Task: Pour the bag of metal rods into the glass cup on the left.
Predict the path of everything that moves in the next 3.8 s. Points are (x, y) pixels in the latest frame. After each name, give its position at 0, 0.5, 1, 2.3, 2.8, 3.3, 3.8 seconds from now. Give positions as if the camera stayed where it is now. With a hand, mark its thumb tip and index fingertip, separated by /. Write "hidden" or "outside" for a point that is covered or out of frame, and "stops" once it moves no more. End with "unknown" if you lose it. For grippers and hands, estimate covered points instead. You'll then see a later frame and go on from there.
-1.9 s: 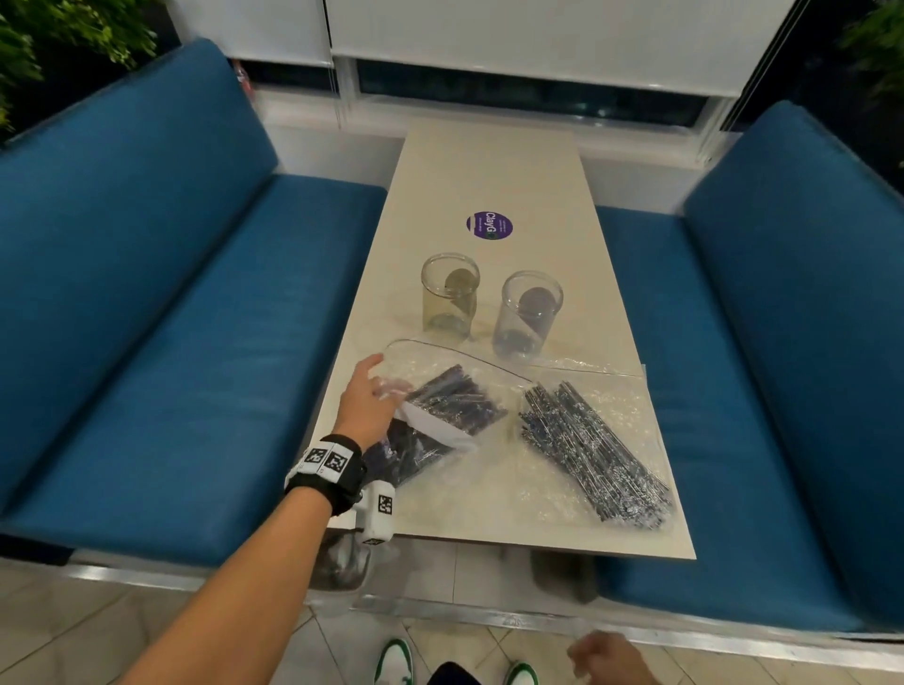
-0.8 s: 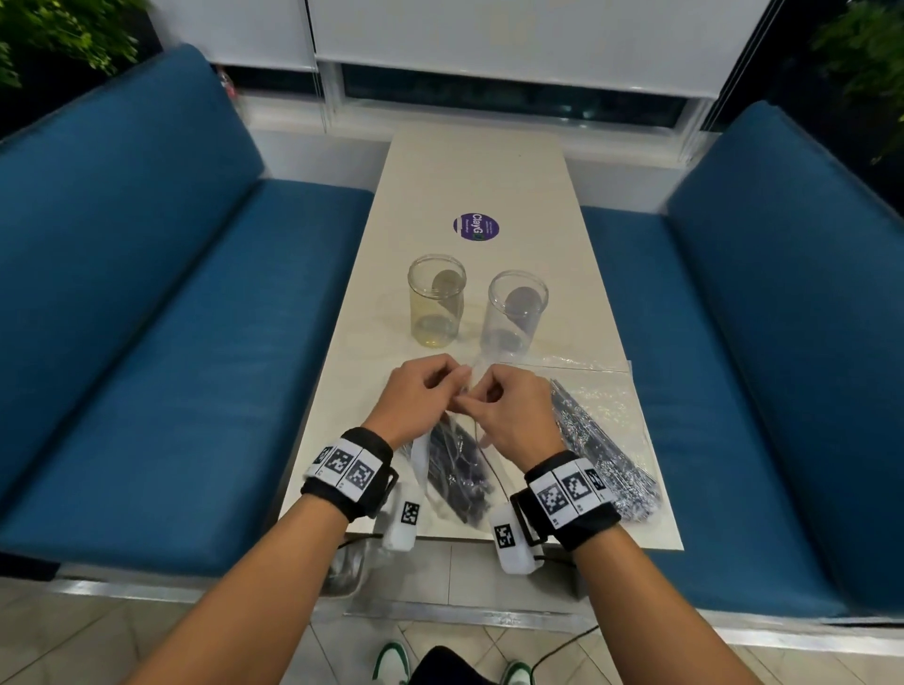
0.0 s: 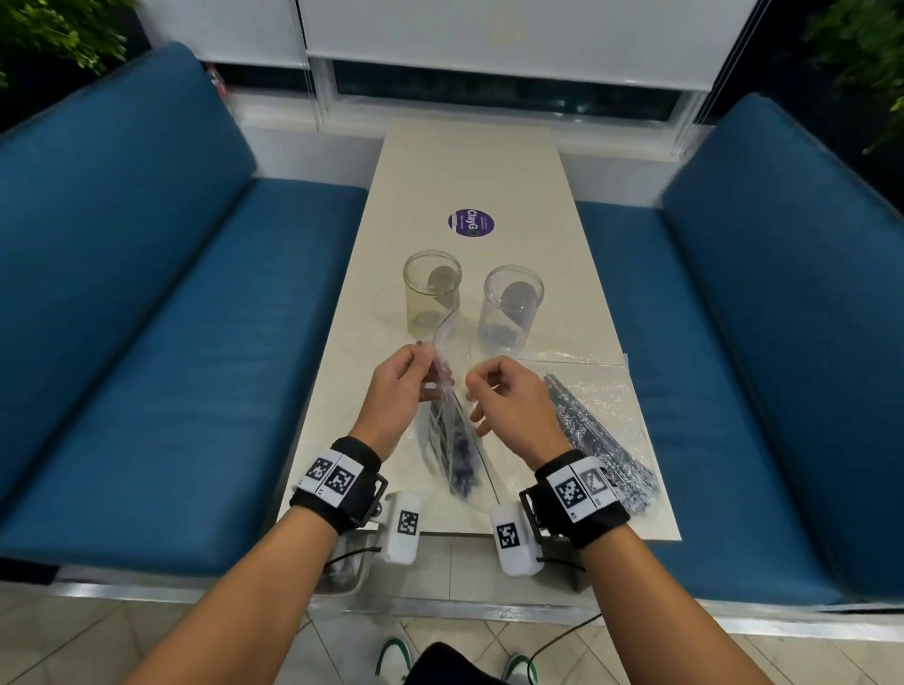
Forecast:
clear zip bag with white label strip: (453, 410) (448, 397) (435, 395) (447, 404) (466, 422) (510, 412) (508, 402)
bundle of thick dark rods: (453, 438) (445, 432) (446, 419) (437, 414) (462, 432) (511, 415) (504, 399)
left hand: (428, 347)/(439, 371) (417, 376)/(431, 386) (387, 385)/(394, 380) (422, 387)/(435, 371) (452, 365)/(483, 365) (496, 359)/(519, 362) (515, 358)/(509, 349)
right hand: (473, 373)/(473, 380) (481, 405)/(478, 402) (493, 413)/(514, 373) (466, 410)/(504, 360) (492, 385)/(487, 376) (535, 369)/(526, 374) (529, 360)/(529, 344)

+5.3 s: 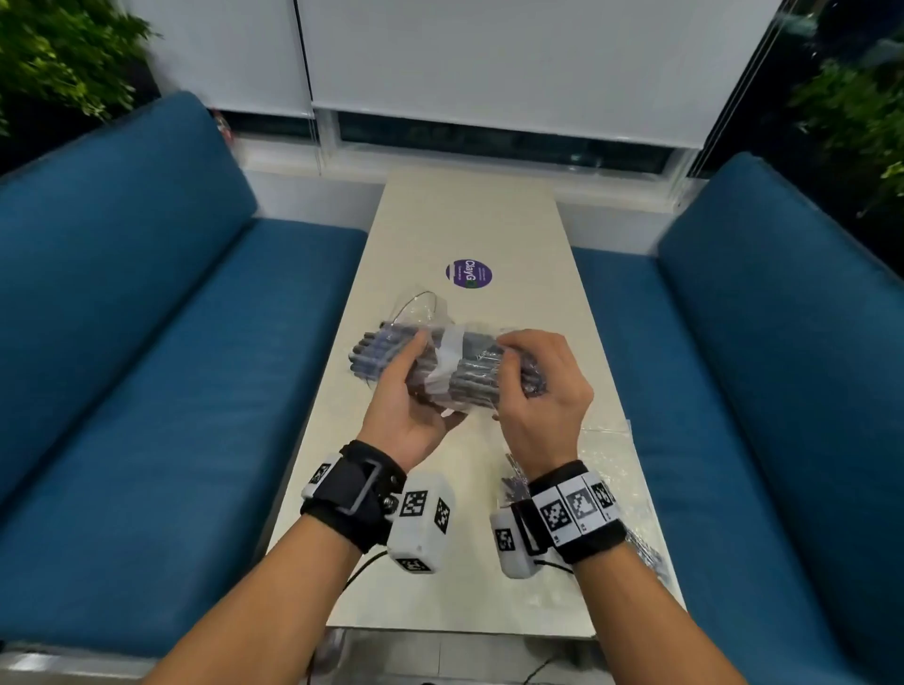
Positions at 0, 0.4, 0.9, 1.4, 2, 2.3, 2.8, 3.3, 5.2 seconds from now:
clear zip bag with white label strip: (449, 362) (510, 281) (457, 294) (455, 309) (445, 309) (445, 311) (433, 312) (444, 315) (489, 297)
bundle of thick dark rods: (446, 364) (503, 301) (469, 329) (473, 336) (460, 339) (460, 340) (452, 343) (460, 346) (426, 362)
yellowish glass cup: (427, 354) (427, 354) (432, 363) (423, 374) (428, 377) (429, 381) (427, 382) (433, 387) (423, 397)
left hand: (433, 338)/(460, 344) (425, 382)/(391, 359) (450, 371)/(416, 333) (448, 399)/(410, 349) (457, 393)/(406, 342) (456, 400)/(401, 341) (462, 395)/(420, 356) (462, 402)/(416, 354) (434, 421)/(386, 376)
right hand: (516, 355)/(507, 344) (571, 282)/(567, 277) (512, 291)/(511, 291) (516, 273)/(515, 278) (497, 272)/(498, 277) (493, 266)/(499, 267) (467, 280)/(478, 266) (480, 272)/(489, 265) (596, 250)/(598, 191)

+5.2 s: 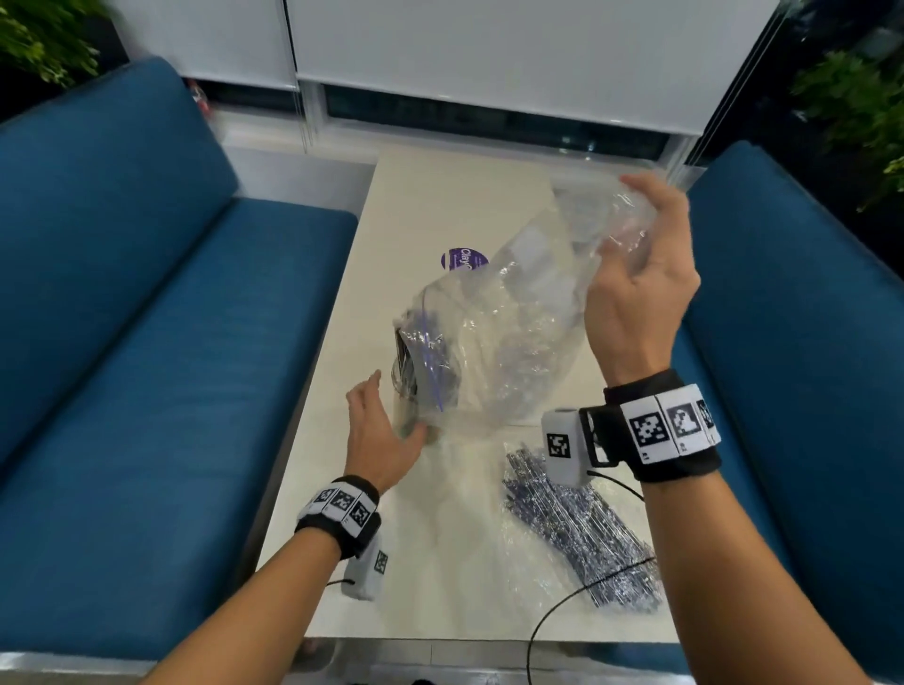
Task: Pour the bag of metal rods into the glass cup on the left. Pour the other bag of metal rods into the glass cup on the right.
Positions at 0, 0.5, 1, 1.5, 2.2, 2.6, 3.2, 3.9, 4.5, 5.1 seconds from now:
clear zip bag with white label strip: (516, 311) (452, 490) (455, 535) (442, 508) (462, 500) (418, 569) stops
clear zip bag: (576, 527) (576, 527) (576, 527) (576, 527) (587, 547) (607, 544) (516, 534) (569, 522) (577, 571) (607, 588)
bundle of thin wrapped rods: (579, 527) (579, 527) (579, 527) (579, 527) (570, 554) (586, 552) (507, 511) (552, 482) (562, 555) (587, 562)
right hand: (622, 253)/(629, 188) (478, 408)/(468, 398) (468, 466)/(468, 456) (488, 503)/(481, 483) (568, 460)/(571, 458) (596, 452)/(595, 446) (507, 478)/(516, 472) (491, 479)/(505, 489) (528, 420)/(527, 439) (564, 442)/(564, 453)

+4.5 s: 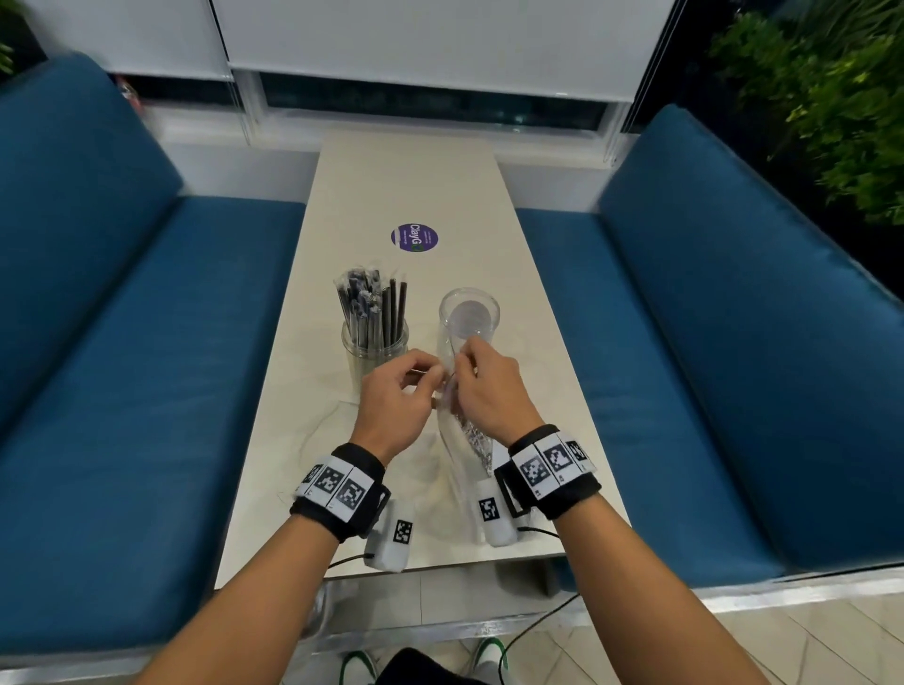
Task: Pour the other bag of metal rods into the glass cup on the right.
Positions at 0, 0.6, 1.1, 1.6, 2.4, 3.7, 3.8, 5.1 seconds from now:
clear zip bag: (466, 424) (487, 431) (499, 427) (505, 422) (512, 395) (514, 373) (517, 375) (522, 372)
bundle of thin wrapped rods: (477, 441) (497, 441) (494, 434) (499, 426) (508, 392) (508, 377) (510, 379) (516, 385)
left hand: (434, 371)/(445, 376) (466, 374)/(463, 389) (455, 355)/(464, 364) (467, 342)/(479, 367) (479, 338)/(487, 356) (486, 321)/(489, 334) (486, 324)/(488, 332) (496, 333)/(489, 297)
right hand: (462, 355)/(462, 371) (494, 368)/(495, 379) (502, 388)/(531, 362) (514, 399)/(508, 368) (542, 357)/(535, 341) (520, 335)/(518, 347) (527, 329)/(519, 337) (516, 356)/(501, 343)

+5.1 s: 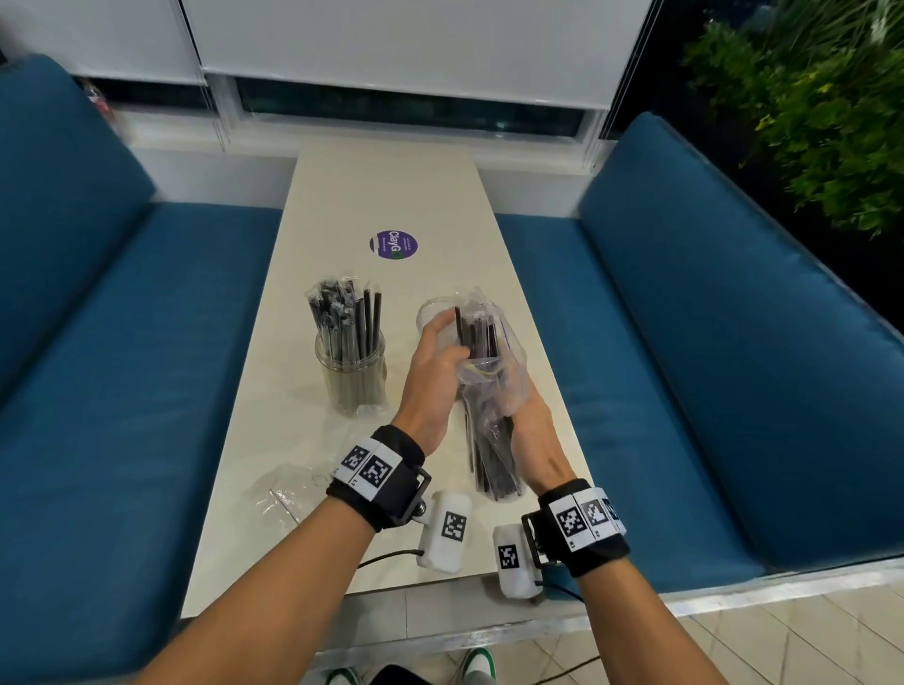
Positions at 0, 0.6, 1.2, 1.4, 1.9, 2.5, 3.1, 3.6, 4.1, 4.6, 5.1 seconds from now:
clear zip bag: (489, 393) (492, 406) (495, 367) (506, 366) (530, 356) (534, 271) (492, 294) (463, 283) (465, 268) (500, 234) (540, 228)
bundle of thin wrapped rods: (487, 403) (488, 395) (477, 352) (489, 351) (521, 359) (538, 268) (495, 289) (457, 300) (456, 312) (454, 322) (449, 321)
clear glass cup: (438, 325) (438, 325) (438, 325) (438, 325) (438, 325) (448, 333) (449, 340) (453, 346) stops
left hand: (470, 345)/(464, 308) (528, 351)/(503, 353) (491, 311)/(480, 307) (508, 306)/(489, 302) (486, 317)/(497, 326) (457, 322)/(443, 329) (473, 351)/(424, 311) (477, 351)/(427, 316) (478, 354)/(429, 319) (474, 355)/(427, 310) (476, 350)/(403, 307)
right hand: (491, 369)/(476, 355) (507, 373)/(497, 369) (530, 378)/(517, 363) (531, 382)/(521, 361) (613, 328)/(601, 329) (607, 227)/(603, 237) (531, 235)/(536, 246) (495, 238)/(482, 205) (489, 256)/(492, 211) (532, 211)/(553, 200) (581, 197)/(595, 201)

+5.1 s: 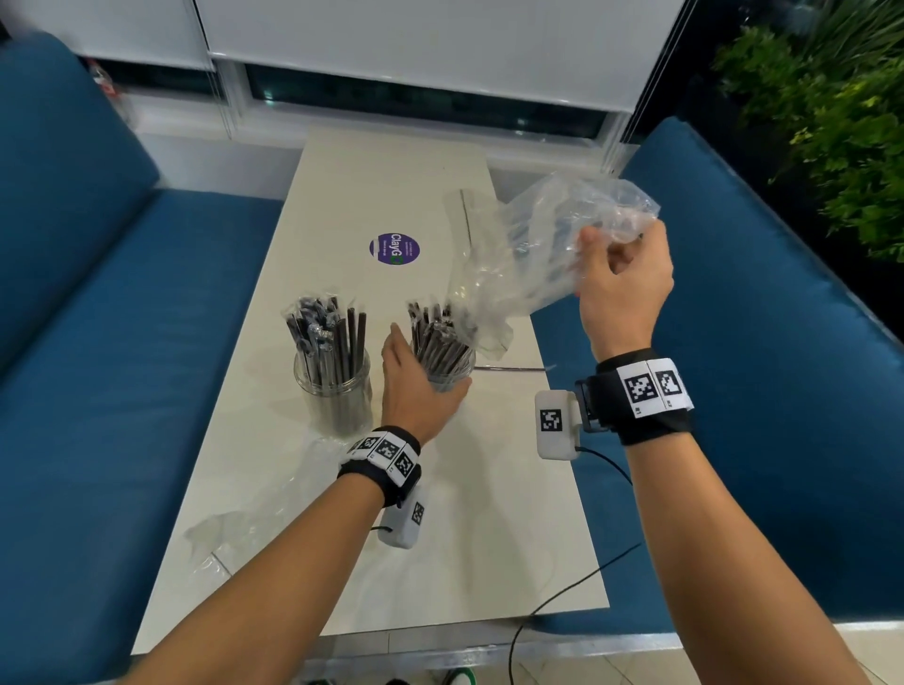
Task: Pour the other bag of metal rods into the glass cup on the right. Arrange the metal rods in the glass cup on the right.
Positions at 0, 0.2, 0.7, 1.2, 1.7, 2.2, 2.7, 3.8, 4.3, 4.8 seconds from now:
clear zip bag: (544, 251) (569, 258) (564, 384) (465, 477) (452, 475) (449, 469) (462, 470) stops
few loose thin rods: (508, 369) (508, 369) (508, 369) (508, 369) (508, 369) (494, 348) (601, 299) (471, 319) hidden hidden
left hand: (467, 378)/(391, 326) (447, 373)/(394, 323) (546, 426)/(536, 370) (450, 479)/(473, 457) (452, 477)/(453, 454) (458, 447)/(443, 438) (466, 404)/(421, 387) (469, 377)/(408, 341) (467, 380)/(420, 340) (460, 380)/(427, 339)
right hand: (590, 226)/(605, 231) (626, 241)/(639, 244) (542, 446)/(536, 437) (529, 476)/(510, 465) (484, 377)/(463, 336) (475, 359)/(471, 355) (552, 300)/(543, 296) (462, 334)/(472, 334) (474, 317)/(474, 319) (458, 360)/(463, 325)

